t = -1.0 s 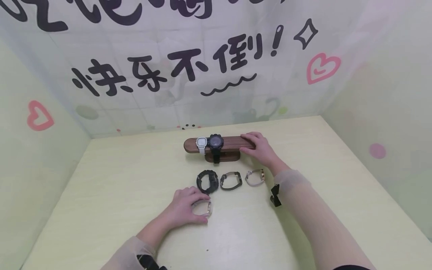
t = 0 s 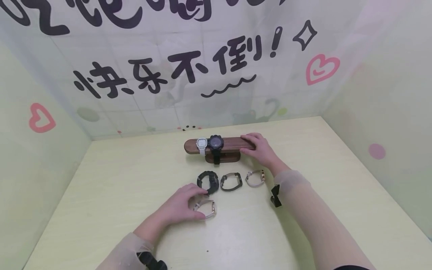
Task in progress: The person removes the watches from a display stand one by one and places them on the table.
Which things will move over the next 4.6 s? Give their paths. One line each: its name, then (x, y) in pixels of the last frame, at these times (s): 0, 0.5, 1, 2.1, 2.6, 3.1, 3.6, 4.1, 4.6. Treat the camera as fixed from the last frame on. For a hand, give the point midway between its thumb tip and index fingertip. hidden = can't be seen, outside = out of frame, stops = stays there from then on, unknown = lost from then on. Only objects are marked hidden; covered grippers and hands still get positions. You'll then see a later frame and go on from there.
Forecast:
left hand: (198, 203) (192, 182) (187, 155) (195, 144) (196, 143) (195, 145) (196, 145) (194, 145) (189, 146)

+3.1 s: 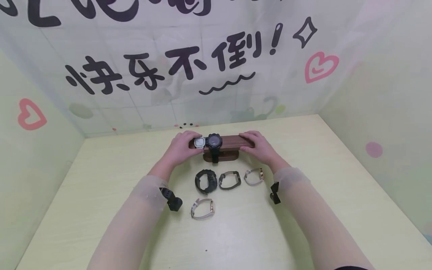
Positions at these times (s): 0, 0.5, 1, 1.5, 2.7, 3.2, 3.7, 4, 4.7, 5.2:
white square digital watch: (200, 143) (200, 143) (198, 143) (193, 144) (191, 144) (188, 143) (188, 143) (183, 143) (185, 148) (192, 151)
left hand: (193, 143) (194, 143) (192, 144) (187, 144) (186, 144) (183, 144) (182, 144) (178, 143) (179, 148) (186, 150)

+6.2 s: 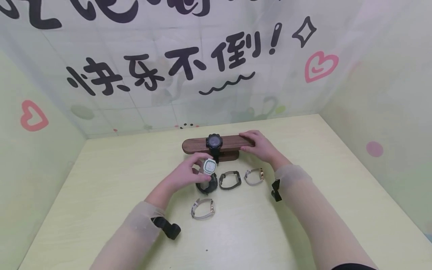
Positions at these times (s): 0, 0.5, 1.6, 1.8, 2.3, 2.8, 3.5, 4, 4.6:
white square digital watch: (209, 167) (220, 178) (234, 193) (235, 195) (237, 199) (237, 200) stops
left hand: (203, 168) (212, 178) (226, 192) (228, 195) (231, 197) (232, 198) (233, 202) (233, 202) (233, 194)

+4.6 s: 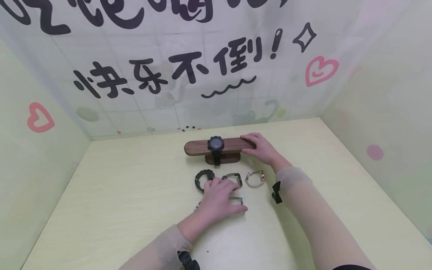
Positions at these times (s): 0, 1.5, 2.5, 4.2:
left hand: (234, 195) (209, 157) (206, 144) (202, 144)

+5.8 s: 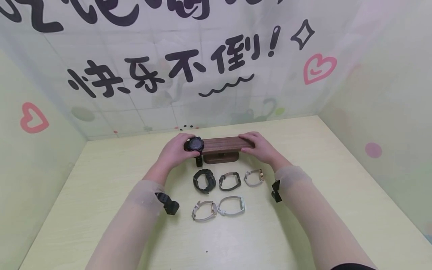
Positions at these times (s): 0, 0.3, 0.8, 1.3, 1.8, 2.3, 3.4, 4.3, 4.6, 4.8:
black round-faced watch: (196, 146) (194, 145) (193, 146) (193, 146) (194, 146) (193, 146) (184, 148) (183, 146) (199, 152) (210, 158)
left hand: (189, 144) (186, 144) (186, 145) (186, 145) (186, 145) (186, 145) (176, 146) (176, 145) (193, 150) (204, 156)

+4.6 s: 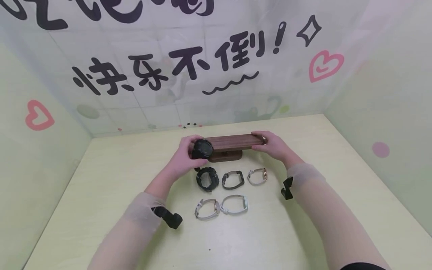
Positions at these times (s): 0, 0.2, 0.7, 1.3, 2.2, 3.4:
black round-faced watch: (202, 150) (213, 156) (240, 168) (254, 179) (264, 194) (265, 197)
left hand: (196, 148) (208, 154) (232, 166) (248, 177) (257, 192) (259, 194)

